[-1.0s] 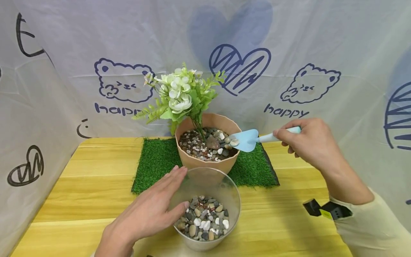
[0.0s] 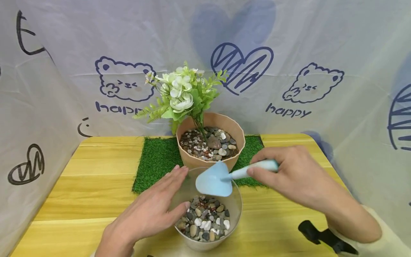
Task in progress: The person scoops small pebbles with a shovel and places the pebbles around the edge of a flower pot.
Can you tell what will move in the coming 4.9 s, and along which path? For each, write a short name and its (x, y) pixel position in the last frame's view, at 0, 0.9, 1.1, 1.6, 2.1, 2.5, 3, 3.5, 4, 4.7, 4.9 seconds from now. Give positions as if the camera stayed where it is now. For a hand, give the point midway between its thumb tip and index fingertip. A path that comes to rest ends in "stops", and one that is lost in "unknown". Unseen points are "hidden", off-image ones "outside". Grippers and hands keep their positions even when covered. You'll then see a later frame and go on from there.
light blue plastic shovel: (227, 178) (207, 195) (206, 197) (205, 205) (206, 208) (206, 212) (209, 215) (214, 215) (217, 214) (224, 210) (231, 201)
right hand: (244, 168) (215, 192) (214, 192) (210, 196) (210, 199) (214, 200) (221, 199) (233, 195) (239, 192) (249, 188) (255, 181)

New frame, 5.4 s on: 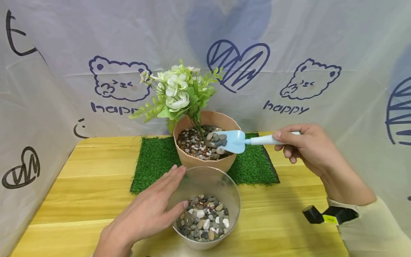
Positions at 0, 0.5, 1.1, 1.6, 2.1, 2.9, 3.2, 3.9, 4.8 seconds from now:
light blue plastic shovel: (244, 141) (248, 135) (249, 134) (241, 141) (229, 163) (210, 197) (208, 200) (204, 205) (203, 209)
right hand: (267, 138) (264, 129) (266, 127) (261, 135) unknown

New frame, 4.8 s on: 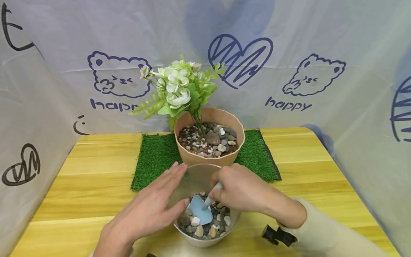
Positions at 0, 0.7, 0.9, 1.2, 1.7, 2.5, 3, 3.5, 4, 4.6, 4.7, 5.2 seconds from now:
light blue plastic shovel: (204, 207) (203, 209) (202, 209) (202, 208) (207, 208) (223, 204) (240, 170) (258, 129) (264, 129) (266, 128) (266, 128) (257, 127)
right hand: (209, 193) (210, 191) (211, 191) (212, 191) (223, 186) (247, 178) (266, 153) (279, 122) (284, 121) (284, 120) (284, 120) (276, 121)

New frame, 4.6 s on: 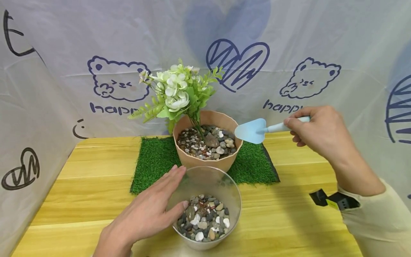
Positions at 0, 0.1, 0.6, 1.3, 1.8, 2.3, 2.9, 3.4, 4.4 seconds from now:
light blue plastic shovel: (263, 130) (263, 130) (255, 129) (212, 190) (203, 196) (199, 201) (201, 205) (201, 211) (203, 212)
right hand: (281, 122) (281, 122) (273, 123) (223, 184) (211, 191) (204, 192) (206, 192) (209, 194) (213, 193)

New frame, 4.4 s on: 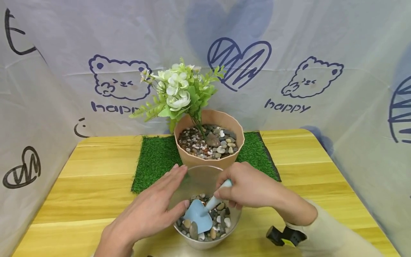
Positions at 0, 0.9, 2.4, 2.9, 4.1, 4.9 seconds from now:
light blue plastic shovel: (204, 212) (215, 212) (252, 139) (251, 138) (250, 138) (262, 133)
right hand: (215, 193) (236, 188) (272, 130) (270, 129) (268, 129) (276, 125)

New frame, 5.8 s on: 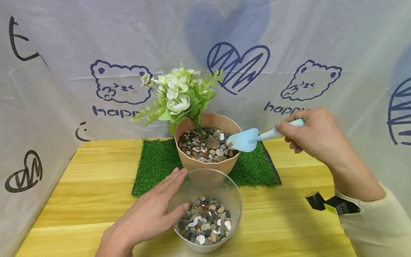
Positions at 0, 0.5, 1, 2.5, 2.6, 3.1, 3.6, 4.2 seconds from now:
light blue plastic shovel: (256, 138) (254, 138) (224, 184) (208, 208) (208, 208) (211, 214) (208, 219) (208, 219)
right hand: (272, 130) (269, 130) (238, 172) (212, 194) (213, 193) (216, 196) (216, 202) (216, 202)

